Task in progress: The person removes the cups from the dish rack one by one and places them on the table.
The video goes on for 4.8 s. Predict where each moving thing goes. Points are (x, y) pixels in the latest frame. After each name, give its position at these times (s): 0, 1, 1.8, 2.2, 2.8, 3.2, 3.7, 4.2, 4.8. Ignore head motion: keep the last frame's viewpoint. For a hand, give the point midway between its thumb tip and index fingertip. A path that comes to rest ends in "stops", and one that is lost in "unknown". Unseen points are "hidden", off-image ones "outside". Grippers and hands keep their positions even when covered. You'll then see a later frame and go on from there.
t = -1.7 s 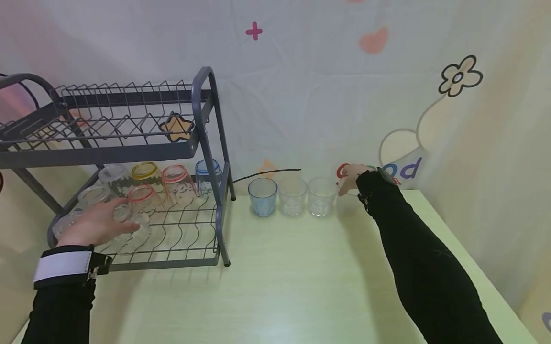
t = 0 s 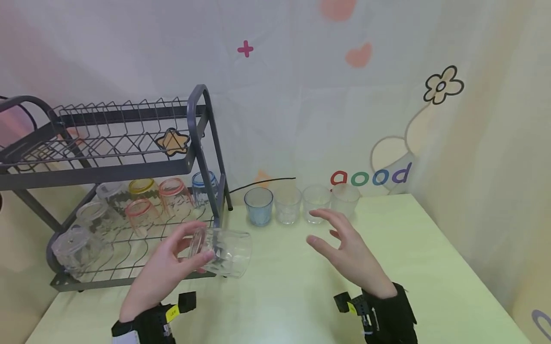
small smooth clear glass: (221, 252) (286, 241) (301, 240) (300, 241) (304, 240) (299, 243) (284, 241) (268, 227) (266, 224)
left hand: (218, 234) (274, 229) (293, 233) (294, 234) (293, 230) (281, 233) (239, 232) (177, 202) (147, 196)
right hand: (310, 222) (300, 229) (313, 229) (313, 230) (311, 229) (300, 233) (280, 230) (264, 218) (262, 213)

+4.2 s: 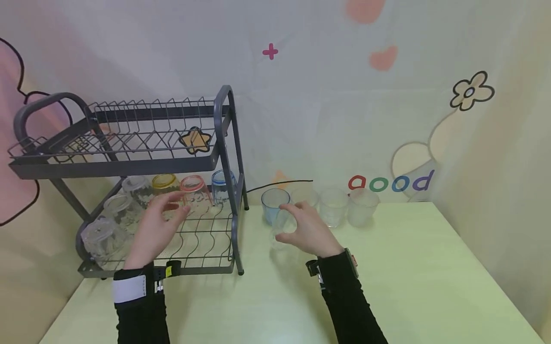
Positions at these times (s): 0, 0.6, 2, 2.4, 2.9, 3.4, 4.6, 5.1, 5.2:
small smooth clear glass: (285, 227) (282, 224) (274, 232) stops
small pink glass: (163, 211) (160, 210) (167, 210) (168, 208) (164, 207) (171, 210) (242, 221) (258, 220) (260, 220)
left hand: (198, 199) (170, 192) (179, 197) (181, 197) (177, 195) (183, 195) (241, 211) (258, 213) (259, 213)
right hand: (281, 219) (278, 213) (269, 218) (269, 218) (275, 207) (278, 201) (274, 204) (272, 210) (273, 210)

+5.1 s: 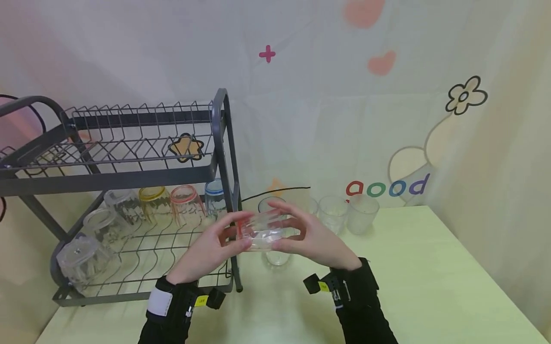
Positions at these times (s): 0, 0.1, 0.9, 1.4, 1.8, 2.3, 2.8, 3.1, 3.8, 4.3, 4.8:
small pink glass: (261, 232) (260, 232) (277, 227) (301, 221) (310, 220) (308, 225) (306, 234) (306, 239) (306, 240) (310, 242) (310, 242)
clear faceted tumbler: (86, 262) (86, 262) (86, 262) (86, 262) (86, 262) (86, 262) (88, 260) (90, 259) (93, 257) (94, 256) (115, 245)
left hand: (258, 224) (259, 223) (220, 217) (155, 213) (112, 221) (98, 228) (103, 226) (108, 229) (112, 230) (112, 232) (136, 218)
right hand: (274, 220) (275, 220) (295, 213) (312, 208) (314, 210) (309, 217) (304, 224) (302, 227) (301, 227) (303, 217) (294, 211)

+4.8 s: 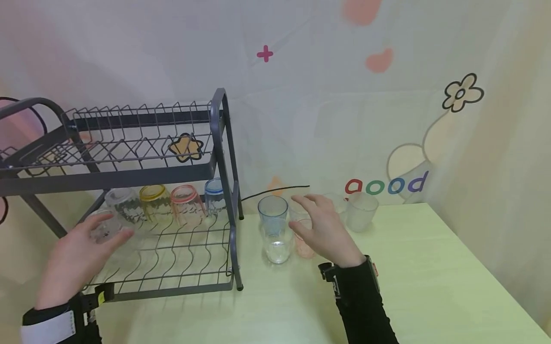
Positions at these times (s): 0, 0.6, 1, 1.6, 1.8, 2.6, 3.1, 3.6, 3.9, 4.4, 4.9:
clear faceted tumbler: (117, 243) (204, 241) (215, 243) (232, 237) (234, 236) (302, 217) (340, 212) (348, 221) (344, 231) (339, 237) (335, 236)
left hand: (137, 217) (200, 217) (211, 217) (223, 213) (225, 213) (182, 211) (133, 215) (114, 217) (117, 217) (117, 213) (122, 207)
right hand: (294, 209) (270, 216) (253, 231) (247, 233) (250, 230) (303, 208) (331, 202) (343, 209) (341, 214) (335, 220) (331, 221)

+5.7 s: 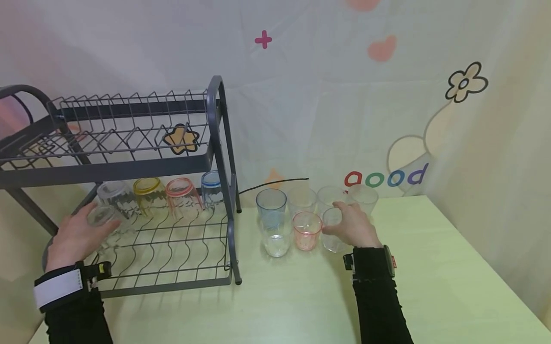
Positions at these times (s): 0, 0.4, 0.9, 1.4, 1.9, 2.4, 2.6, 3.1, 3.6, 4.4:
tall clear tumbler: (109, 226) (111, 228) (122, 225) (164, 220) (189, 217) (217, 220) (228, 223) (241, 219) (312, 193) (378, 197)
left hand: (121, 207) (122, 207) (127, 205) (159, 201) (185, 199) (211, 198) (219, 199) (228, 202) (224, 206) (207, 186)
right hand: (329, 213) (333, 201) (314, 197) (288, 199) (259, 211) (250, 218) (247, 219) (260, 216) (328, 188) (377, 187)

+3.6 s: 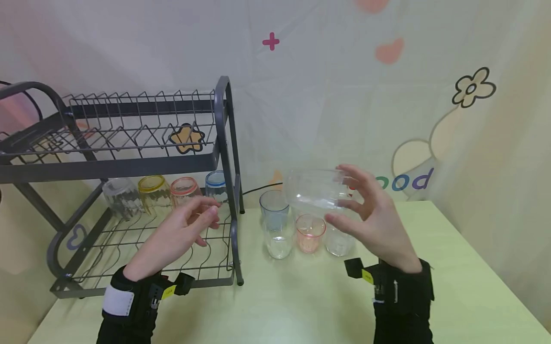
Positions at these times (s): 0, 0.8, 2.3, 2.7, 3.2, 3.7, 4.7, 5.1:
tall clear tumbler: (319, 194) (386, 199) (377, 231) stops
tall blue faceted tumbler: (217, 188) (217, 188) (220, 190) (219, 188) (210, 194) (196, 216) (244, 234) (258, 230)
left hand: (228, 206) (211, 186) (231, 179) (230, 176) (216, 180) (192, 202) (241, 213) (255, 213)
right hand: (333, 190) (382, 190) (367, 213) (366, 214) (370, 202) (354, 193) (291, 224) (277, 231)

